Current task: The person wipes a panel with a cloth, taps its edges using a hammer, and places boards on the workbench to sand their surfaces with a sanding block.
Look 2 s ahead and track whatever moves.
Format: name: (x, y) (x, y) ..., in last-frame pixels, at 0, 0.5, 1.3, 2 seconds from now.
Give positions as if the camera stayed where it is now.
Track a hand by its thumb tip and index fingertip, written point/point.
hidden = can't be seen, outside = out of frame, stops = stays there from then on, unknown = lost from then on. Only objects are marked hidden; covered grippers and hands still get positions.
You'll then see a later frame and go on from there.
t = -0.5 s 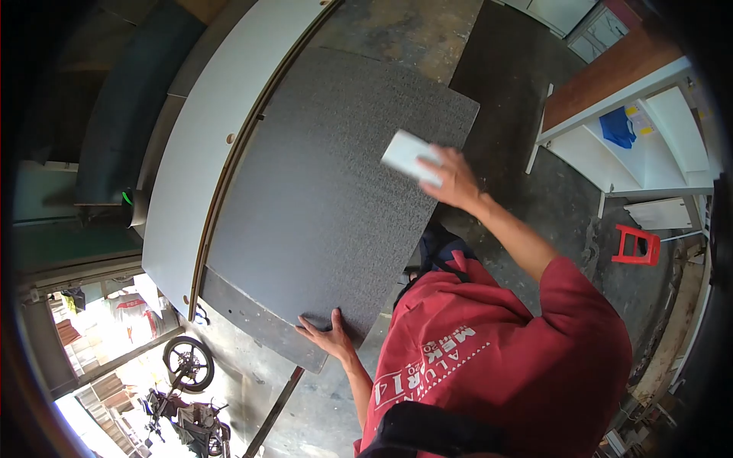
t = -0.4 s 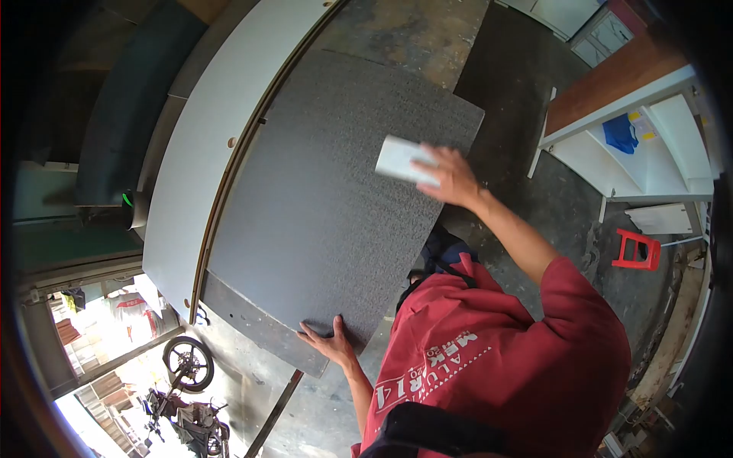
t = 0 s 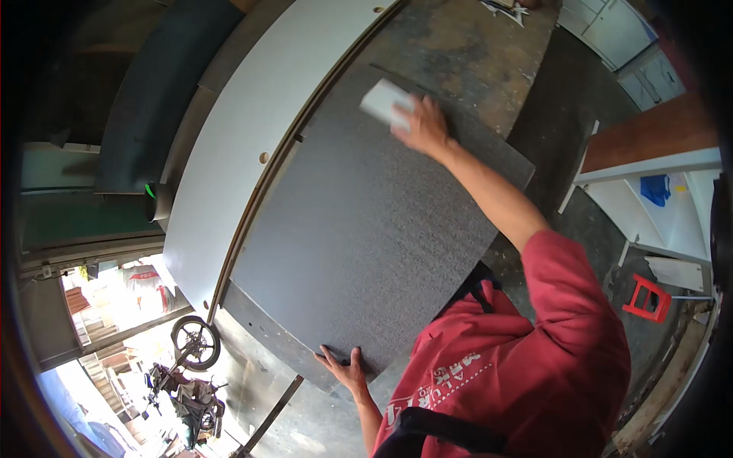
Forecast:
white rectangular sanding block: (391, 105) (287, 189) (383, 311) (493, 137)
left hand: (357, 350)/(321, 346) (355, 348)/(319, 347) (337, 400)/(323, 399) (386, 332)/(364, 326)
right hand: (396, 128)/(396, 105) (296, 208)/(290, 187) (407, 325)/(389, 313) (496, 162)/(498, 138)

